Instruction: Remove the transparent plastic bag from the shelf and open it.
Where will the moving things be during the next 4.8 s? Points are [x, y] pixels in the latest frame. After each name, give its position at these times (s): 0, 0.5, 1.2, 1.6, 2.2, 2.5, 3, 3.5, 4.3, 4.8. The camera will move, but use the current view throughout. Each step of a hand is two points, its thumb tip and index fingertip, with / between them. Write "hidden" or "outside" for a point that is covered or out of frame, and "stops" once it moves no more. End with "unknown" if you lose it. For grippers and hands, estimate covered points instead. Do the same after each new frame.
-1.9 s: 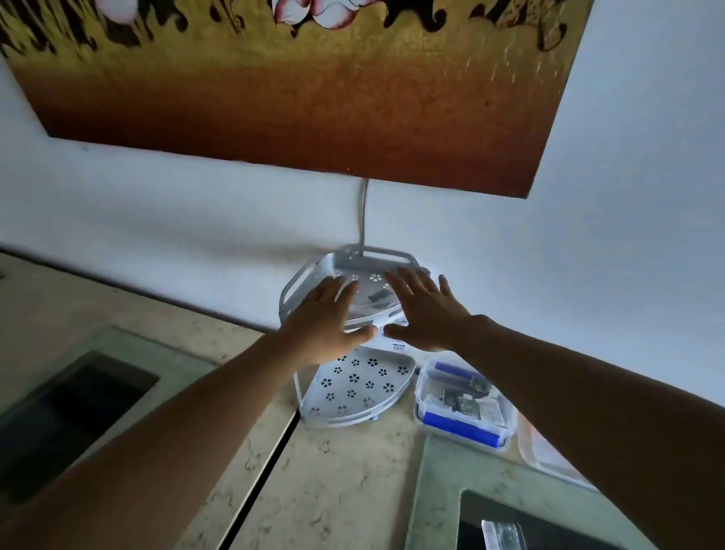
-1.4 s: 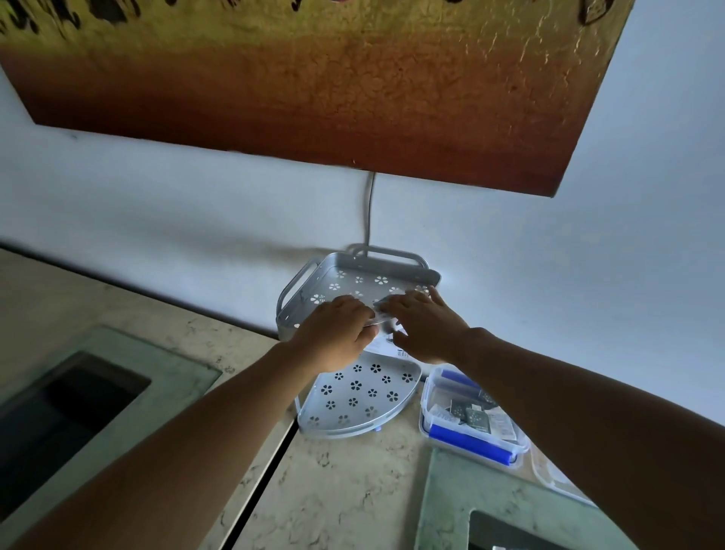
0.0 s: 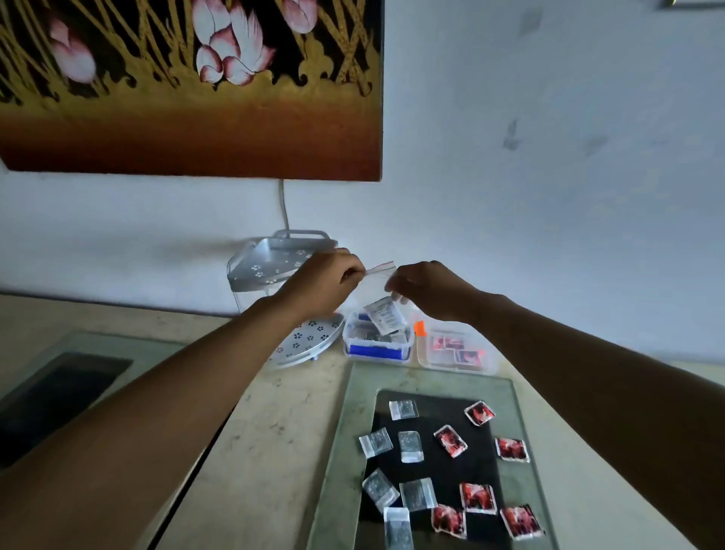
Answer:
transparent zip bag: [381, 299] [444, 460] outside outside outside outside outside outside stops
silver packet: [385, 315] [442, 477] outside hidden hidden hidden hidden hidden hidden hidden
left hand: [360, 276]/[362, 283] [424, 435]/[425, 433] outside outside outside outside outside outside outside outside
right hand: [398, 285]/[392, 298] [456, 452]/[452, 460] outside outside outside outside outside outside outside outside

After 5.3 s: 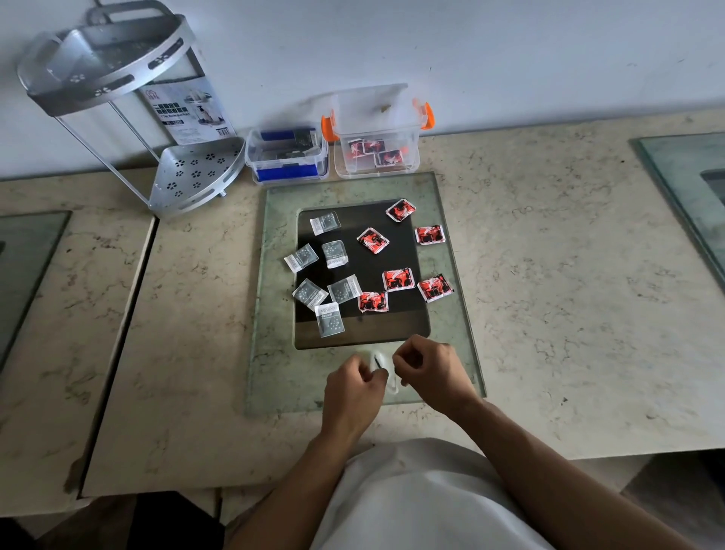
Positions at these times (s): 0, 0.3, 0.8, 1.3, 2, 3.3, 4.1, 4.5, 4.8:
transparent zip bag: [384, 372] [381, 370] [367, 365] [352, 342] [305, 185] [280, 135] [271, 129] [319, 166] [409, 243]
silver packet: hidden [379, 366] [365, 368] [363, 344] [314, 196] hidden hidden hidden hidden
left hand: [380, 368]/[368, 383] [366, 362]/[357, 372] [360, 359]/[361, 370] [318, 335]/[345, 340] [300, 203]/[311, 212] [264, 136]/[278, 149] [273, 158]/[276, 153] [321, 201]/[314, 193] [397, 271]/[387, 264]
right hand: [398, 360]/[400, 365] [401, 354]/[404, 361] [401, 373]/[389, 347] [386, 350]/[380, 350] [331, 200]/[324, 201] [296, 133]/[296, 141] [293, 145]/[294, 147] [339, 189]/[339, 189] [422, 263]/[419, 264]

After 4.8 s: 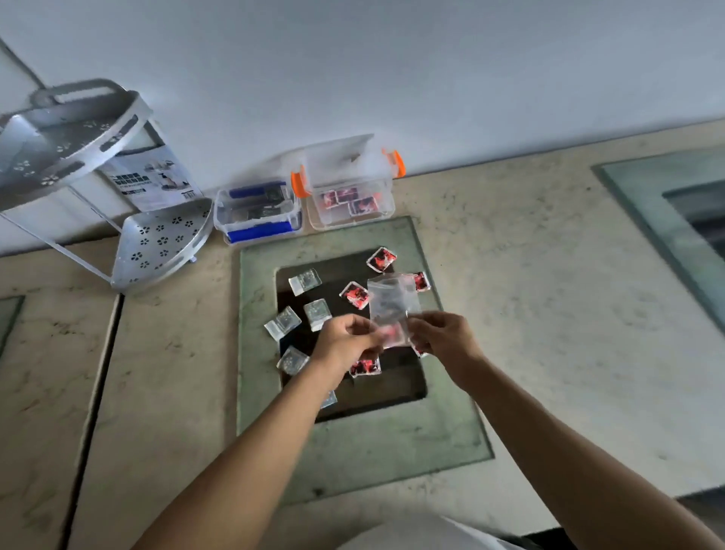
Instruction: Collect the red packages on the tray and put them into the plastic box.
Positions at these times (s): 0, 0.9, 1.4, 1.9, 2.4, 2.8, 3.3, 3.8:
transparent zip bag: [394, 308] [525, 420] stops
red packet: [385, 335] [385, 335] [385, 335] [385, 335] [385, 335] [385, 335] [383, 336] [370, 350]
left hand: [386, 338]/[375, 332] [482, 441]/[480, 437] [416, 419]/[420, 420] [343, 405]/[347, 405] [350, 380]/[356, 379] [365, 358]/[373, 363] [358, 343]/[364, 343] [369, 336]/[374, 341]
right hand: [410, 325]/[407, 325] [548, 444]/[555, 430] [453, 412]/[457, 393] [381, 388]/[378, 375] [371, 370]/[368, 352] [372, 358]/[380, 358] [394, 338]/[386, 324] [377, 343]/[380, 353]

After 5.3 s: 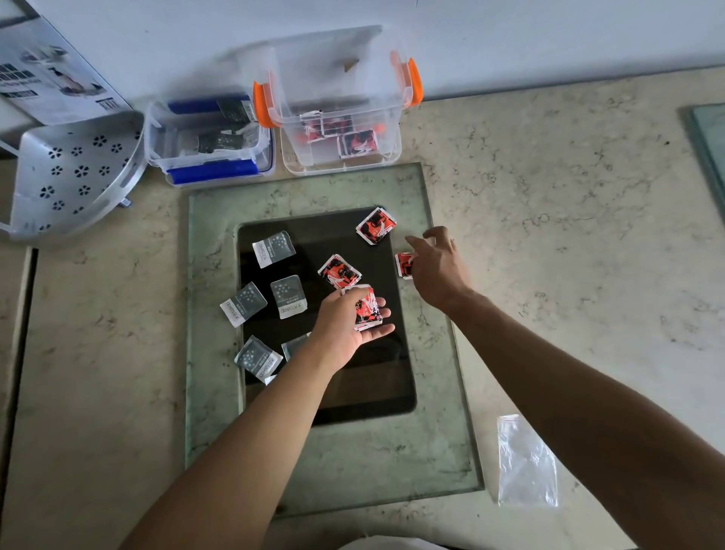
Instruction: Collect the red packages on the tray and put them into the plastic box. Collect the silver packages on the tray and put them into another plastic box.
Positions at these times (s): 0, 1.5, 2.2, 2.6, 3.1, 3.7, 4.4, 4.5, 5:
red packet: [339, 272] [339, 278] [339, 265] [323, 268] hidden hidden hidden hidden hidden
red packet: [376, 225] [376, 225] [377, 225] [350, 236] [335, 258] [324, 72] [339, 113] [336, 109] [309, 123]
left hand: [370, 294]/[373, 293] [326, 257]/[344, 277] [344, 265]/[351, 257] [316, 247]/[336, 254] [328, 239]/[341, 243] [313, 62]/[313, 72] [322, 67]/[322, 100] [319, 59]/[315, 90] [257, 67]/[280, 110]
right hand: [421, 264]/[410, 242] [330, 280]/[329, 240] [373, 231]/[389, 216] [349, 234]/[351, 224] [328, 250]/[345, 236] [326, 58]/[335, 61] [344, 85]/[348, 93] [343, 77]/[348, 84] [310, 126]/[309, 120]

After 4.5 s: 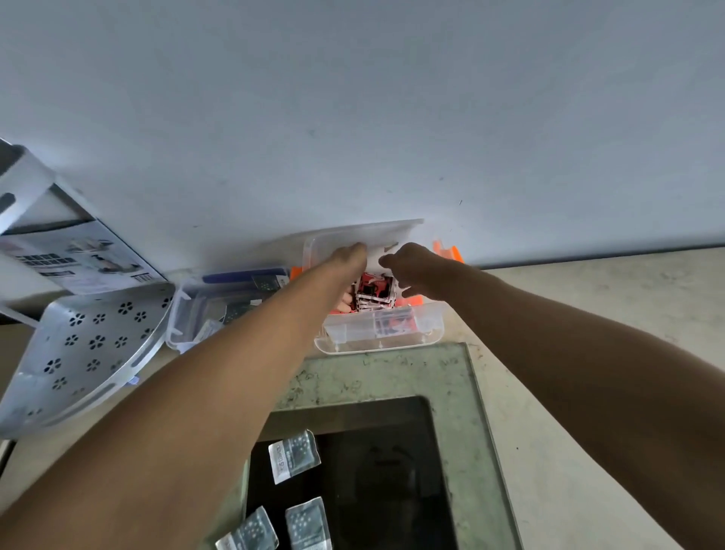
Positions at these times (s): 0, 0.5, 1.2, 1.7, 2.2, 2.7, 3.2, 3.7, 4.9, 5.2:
red packet: [374, 288] [357, 313] stops
silver packet: [308, 526] [308, 526] [308, 526] [308, 526] [308, 526] [308, 526] [308, 526] [308, 526] [309, 529] [318, 543]
left hand: [361, 249]/[353, 269] [305, 302]/[324, 333] outside outside outside outside outside outside outside outside
right hand: [385, 265]/[389, 271] [357, 353]/[354, 336] outside outside outside outside outside outside [309, 548]/[310, 493] [327, 536]/[324, 522]

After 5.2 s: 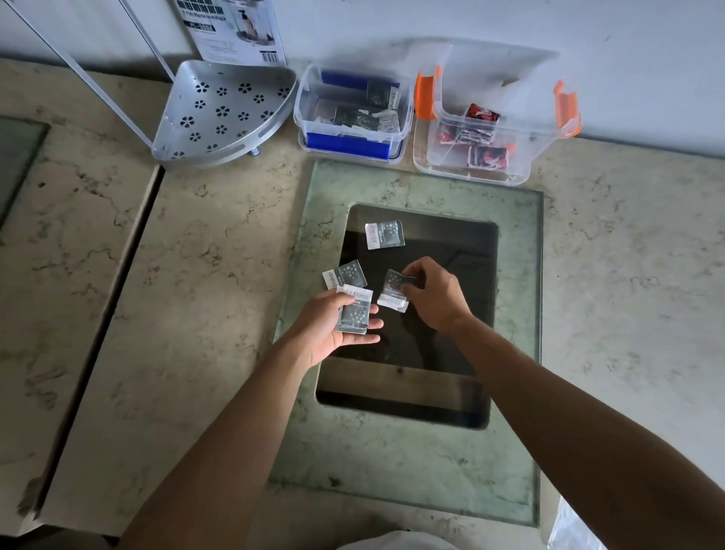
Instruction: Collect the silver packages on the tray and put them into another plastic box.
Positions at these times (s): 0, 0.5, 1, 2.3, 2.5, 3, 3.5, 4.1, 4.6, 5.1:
silver packet: [353, 311] [358, 333] hidden hidden hidden hidden hidden hidden hidden hidden
silver packet: [397, 290] [365, 302] [330, 306] [327, 309] hidden hidden hidden hidden hidden hidden
silver packet: [344, 276] [344, 276] [338, 276] [364, 281] [342, 304] [333, 291] [342, 297] hidden hidden hidden
silver packet: [384, 235] [384, 235] [384, 235] [384, 235] [384, 235] [381, 234] [374, 280] [353, 297] [364, 218] [350, 88]
left hand: [353, 304]/[367, 302] [351, 278]/[382, 310] [327, 287]/[341, 291] [326, 307]/[343, 298] [341, 306]/[350, 296] [325, 287]/[338, 279] [337, 294]/[349, 285] [348, 298]/[366, 284] [353, 223]/[340, 211] [341, 98]/[334, 85]
right hand: [406, 285]/[405, 276] [356, 318]/[347, 267] [345, 284]/[336, 262] [362, 285]/[365, 272] [353, 293]/[359, 295] [386, 238]/[382, 219] [374, 272]/[383, 277] [353, 298]/[362, 305] [371, 224]/[381, 215] [365, 93]/[365, 97]

